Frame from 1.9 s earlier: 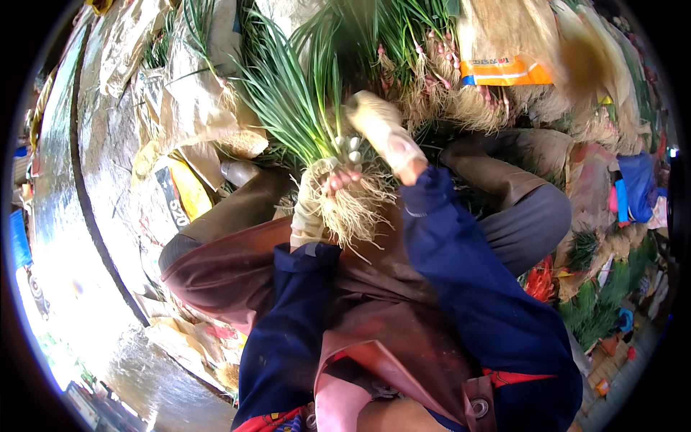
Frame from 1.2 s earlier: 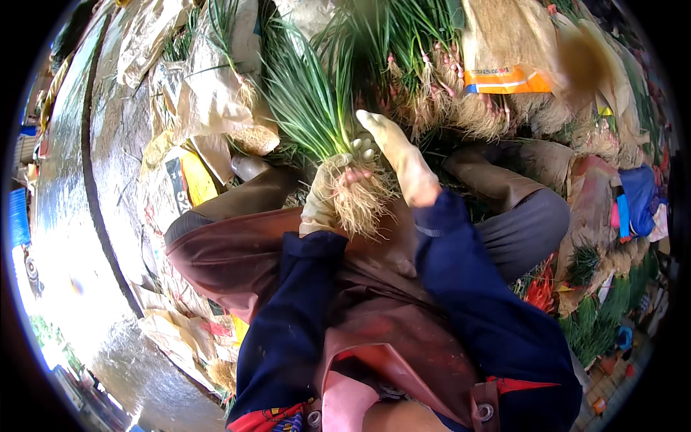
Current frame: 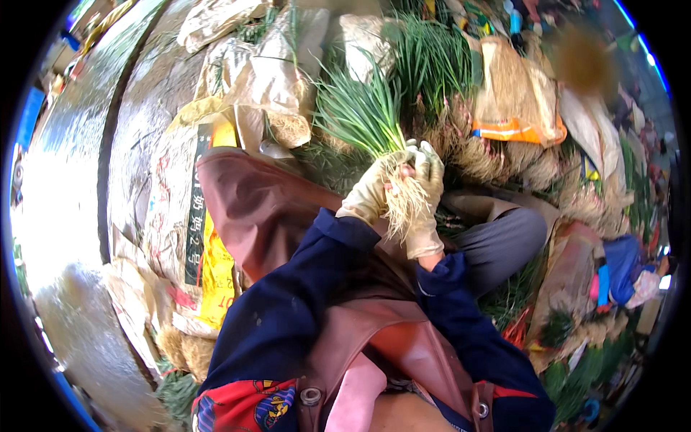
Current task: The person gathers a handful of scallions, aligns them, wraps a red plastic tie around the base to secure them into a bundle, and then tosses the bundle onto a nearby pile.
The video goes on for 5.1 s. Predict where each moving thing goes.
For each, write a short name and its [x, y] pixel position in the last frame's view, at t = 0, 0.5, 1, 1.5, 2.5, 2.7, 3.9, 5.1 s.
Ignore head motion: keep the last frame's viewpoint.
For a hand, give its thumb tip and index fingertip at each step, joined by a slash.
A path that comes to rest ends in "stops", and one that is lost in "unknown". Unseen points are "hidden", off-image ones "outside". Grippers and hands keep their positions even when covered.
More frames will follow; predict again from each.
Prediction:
bunch of green scallions: [387, 140] [401, 160] [176, 119] [129, 213] [165, 198] [172, 193] [198, 160] [198, 160]
bunch of green scallions: hidden hidden hidden hidden hidden hidden [400, 106] [356, 115]
left hand: [404, 152]/[412, 142] [453, 155]/[463, 148] [263, 89]/[258, 65] [186, 187]/[189, 180] [244, 205]/[223, 196] [252, 212]/[230, 202] [394, 121]/[398, 130] [347, 136]/[359, 133]
right hand: [405, 165]/[418, 151] [441, 191]/[446, 176] [298, 139]/[295, 129] [186, 185]/[187, 189] [219, 188]/[220, 188] [185, 181]/[188, 179] [387, 137]/[390, 147] [389, 149]/[401, 163]

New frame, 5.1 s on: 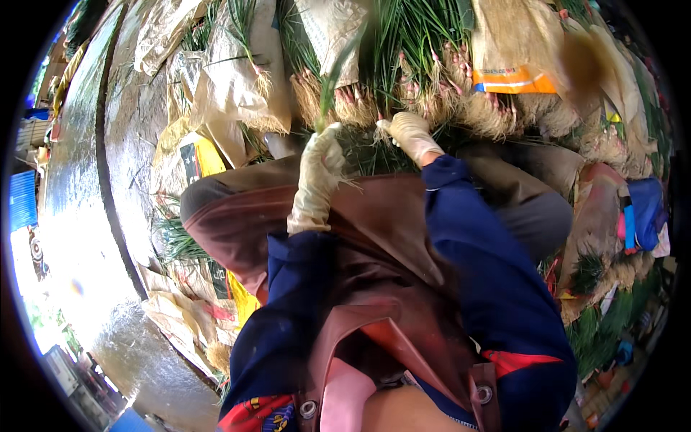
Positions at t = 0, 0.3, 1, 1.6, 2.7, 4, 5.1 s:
bunch of green scallions: [326, 108] [350, 101] [361, 110] [333, 109] [328, 107] [338, 93] [346, 109]
left hand: [322, 137]/[336, 127] [363, 119]/[368, 124] [369, 131]/[379, 132] [351, 130]/[355, 129] [350, 120]/[356, 120] [352, 111]/[362, 109] [357, 127]/[365, 129]
right hand: [381, 120]/[399, 132] [371, 138]/[371, 145] [418, 154]/[426, 155] [369, 129]/[369, 134] [386, 129]/[384, 126] [422, 81]/[426, 91] [424, 128]/[432, 126]

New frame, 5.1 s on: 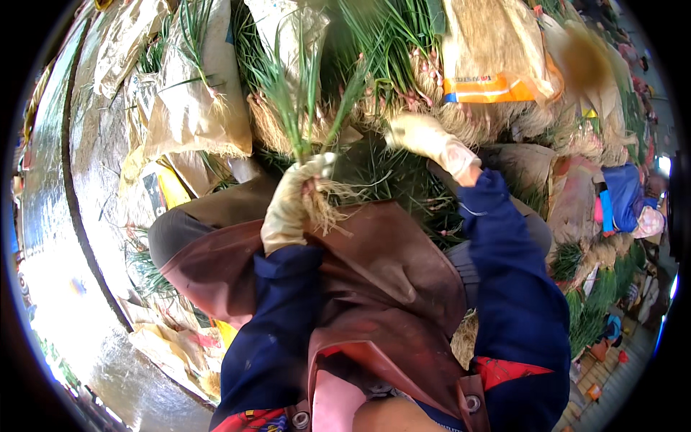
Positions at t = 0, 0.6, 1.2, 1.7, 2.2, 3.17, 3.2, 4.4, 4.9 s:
bunch of green scallions: [302, 135] [287, 128] [305, 132] [290, 134] [301, 134] [340, 140] [341, 140] [330, 146] [341, 145]
left hand: [316, 154]/[325, 154] [306, 139]/[314, 128] [333, 146]/[337, 137] [318, 144]/[321, 135] [331, 143]/[334, 133] [364, 155]/[378, 157] [365, 155]/[381, 156] [341, 161]/[357, 162] [359, 163]/[371, 162]
right hand: [388, 145]/[397, 141] [421, 109]/[424, 112] [401, 85]/[418, 92] [385, 173]/[398, 171] [373, 189]/[385, 185] [402, 117]/[411, 120] [410, 116]/[420, 119] [385, 114]/[377, 123] [406, 112]/[406, 122]

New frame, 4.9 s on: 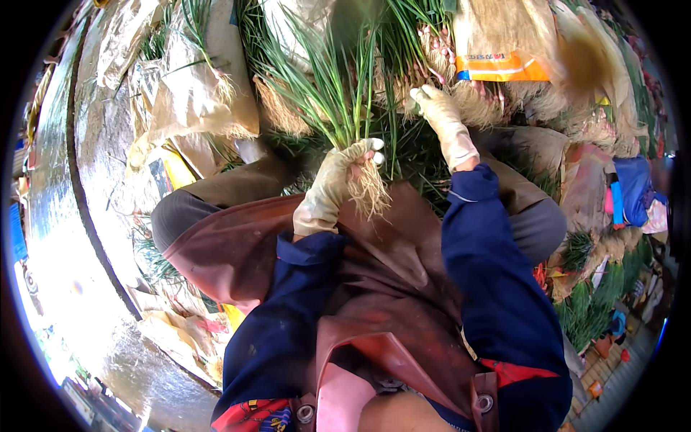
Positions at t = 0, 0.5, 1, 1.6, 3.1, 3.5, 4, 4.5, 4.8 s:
bunch of green scallions: [345, 124] [339, 127] [313, 122] [306, 114] [324, 122] [303, 113] [316, 119] [333, 127] [331, 132]
left hand: [365, 142]/[377, 141] [350, 145]/[367, 141] [331, 146]/[337, 132] [334, 122]/[342, 116] [352, 126]/[359, 122] [327, 128]/[338, 124] [344, 125]/[352, 118] [361, 138]/[369, 131] [351, 146]/[364, 144]
right hand: [412, 90]/[412, 101] [353, 92]/[329, 94] [352, 178]/[352, 175] [385, 66]/[399, 66] [392, 91]/[392, 83] [373, 46]/[388, 30] [425, 57]/[417, 60] [363, 85]/[346, 88] [369, 105]/[366, 110]

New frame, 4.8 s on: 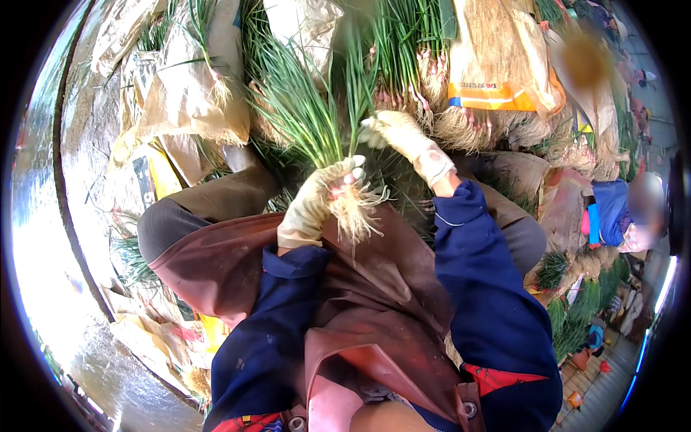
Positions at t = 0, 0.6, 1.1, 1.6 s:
bunch of green scallions: [328, 146] [292, 137] [290, 136] [304, 135]
left hand: [347, 162]/[359, 161] [309, 140]/[317, 157] [309, 144]/[322, 125] [324, 144]/[331, 131]
right hand: [367, 123]/[363, 127] [389, 77]/[392, 85] [387, 127]/[386, 122] [413, 41]/[417, 41]

